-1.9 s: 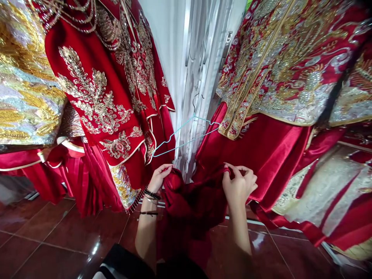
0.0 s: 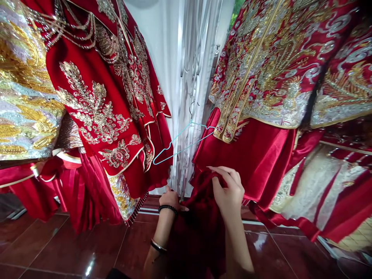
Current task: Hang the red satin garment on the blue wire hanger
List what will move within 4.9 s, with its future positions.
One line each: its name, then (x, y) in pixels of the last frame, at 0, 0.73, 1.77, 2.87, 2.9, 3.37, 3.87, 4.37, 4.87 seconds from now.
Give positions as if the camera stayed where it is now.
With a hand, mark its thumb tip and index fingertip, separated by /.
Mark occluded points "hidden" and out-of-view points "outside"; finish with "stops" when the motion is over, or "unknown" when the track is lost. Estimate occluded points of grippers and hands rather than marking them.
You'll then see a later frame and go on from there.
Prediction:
red satin dress: (196, 229) (192, 224) (197, 227) (191, 223) (191, 221) (193, 210) (193, 214) (184, 223) (188, 205)
left hand: (187, 210)/(178, 204) (166, 175)/(165, 187) (205, 194)/(197, 195) (181, 172)/(177, 173) (180, 170)/(175, 172) (182, 159)/(180, 156) (177, 163)/(176, 159) (167, 168)/(171, 163) (155, 172)/(155, 168)
right hand: (217, 175)/(209, 168) (224, 181)/(217, 176) (211, 184)/(206, 176) unknown

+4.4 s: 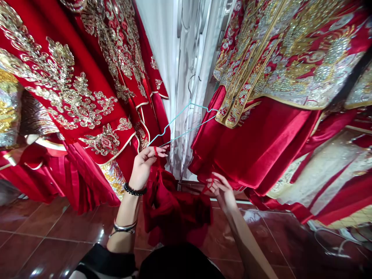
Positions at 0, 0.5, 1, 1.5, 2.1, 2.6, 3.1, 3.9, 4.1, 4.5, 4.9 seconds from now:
red satin dress: (176, 213) (181, 196) (171, 192) (173, 183) (174, 184) (175, 186) (181, 185) (182, 182) (185, 179) (182, 178) (181, 178)
blue wire hanger: (186, 119) (186, 119) (180, 124) (187, 118) (186, 123) (186, 123) (190, 120) (182, 125) (183, 125) (182, 125) (179, 126)
left hand: (158, 157)/(163, 151) (145, 161)/(146, 156) (140, 149)/(138, 142) (151, 147)/(151, 141) (157, 150)/(159, 145) (163, 143)/(166, 144) (174, 152)/(170, 141) (151, 144)/(155, 133) (148, 144)/(154, 133) (153, 140)/(149, 121) (186, 136)/(199, 110)
right hand: (215, 182)/(214, 173) (216, 148)/(229, 134) (187, 120)/(184, 112) (177, 127)/(166, 126) (173, 131)/(164, 134) (170, 133)/(161, 135) (174, 134)/(170, 138) (195, 130)/(193, 112) (198, 136)/(196, 112) (196, 133)/(188, 114) (194, 136)/(190, 119)

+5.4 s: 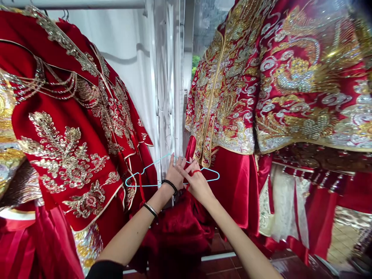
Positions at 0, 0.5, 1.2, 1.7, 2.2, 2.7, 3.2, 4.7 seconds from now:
red satin dress: (174, 232) (179, 240) (179, 244) (173, 235) (174, 232) (175, 243) (173, 243) (170, 235)
left hand: (187, 183)/(194, 161) (182, 183)/(189, 164) (186, 184)/(190, 164) (184, 181)/(190, 163) (185, 181)/(188, 166) (149, 223)/(142, 229) (139, 226)/(137, 230) (122, 207)/(118, 205)
right hand: (186, 181)/(177, 166) (195, 196)/(196, 167) (194, 187)/(197, 157) (195, 179)/(188, 163) (190, 178)/(192, 162) (204, 207)/(201, 205) (207, 215)/(206, 218) (189, 170)/(189, 158)

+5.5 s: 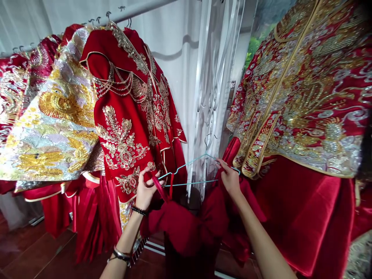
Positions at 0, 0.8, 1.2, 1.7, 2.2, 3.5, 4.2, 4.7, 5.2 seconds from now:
red satin dress: (192, 232) (196, 227) (199, 227) (201, 230) hidden (202, 231) (197, 231) (196, 236) (191, 231)
left hand: (163, 185)/(151, 170) (174, 178)/(173, 168) (205, 174)/(213, 158) (214, 183)/(229, 164) (219, 182)/(227, 164) (219, 185)/(230, 165) (160, 191)/(172, 181) (165, 202)/(163, 198) (170, 178)/(170, 175)
right hand: (223, 171)/(216, 159) (222, 176)/(215, 159) (221, 176)/(214, 159) (227, 179)/(218, 159) unknown

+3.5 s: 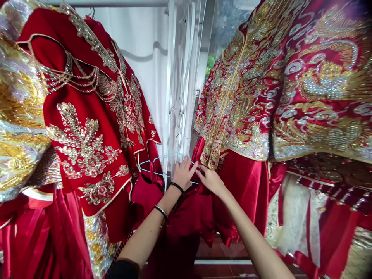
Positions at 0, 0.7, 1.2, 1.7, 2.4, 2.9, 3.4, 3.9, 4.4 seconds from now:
red satin dress: (177, 225) (173, 227) (172, 231) (167, 227) (174, 214) (176, 216) (173, 222) (177, 227) (179, 218)
left hand: (190, 180)/(198, 162) (135, 196)/(148, 184) (141, 206)/(139, 203) (145, 180)/(145, 177) (167, 170)/(163, 160) (204, 168)/(206, 164) (205, 169)/(207, 165) (206, 176)/(209, 172) (192, 173)/(200, 169)
right hand: (197, 169)/(196, 166) (161, 166)/(157, 161) (154, 174)/(152, 178) (168, 169)/(154, 162) (168, 165)/(162, 161) (206, 169)/(201, 166) (209, 177)/(213, 176) (221, 178)/(224, 173) (201, 165)/(201, 158)

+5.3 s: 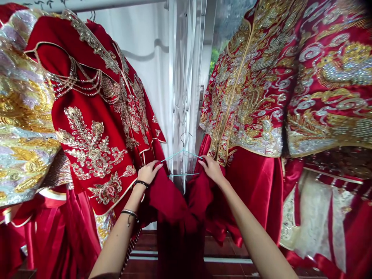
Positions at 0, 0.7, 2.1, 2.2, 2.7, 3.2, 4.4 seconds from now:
red satin dress: (181, 221) (184, 237) (189, 251) (188, 253) (187, 254) (186, 251) (186, 231)
blue wire hanger: (183, 164) (185, 171) (184, 175) (184, 176) (184, 176) (185, 176) (184, 170)
left hand: (161, 164)/(159, 162) (161, 169)/(156, 170) (158, 172)/(154, 175) (157, 172)/(154, 175) (157, 172)/(153, 175) (157, 172)/(153, 175) (151, 180)/(156, 169)
right hand: (200, 160)/(200, 157) (207, 164)/(206, 163) (211, 166)/(210, 166) (210, 166)/(209, 166) (209, 167)/(209, 165) (211, 167)/(209, 166) (217, 178)/(210, 161)

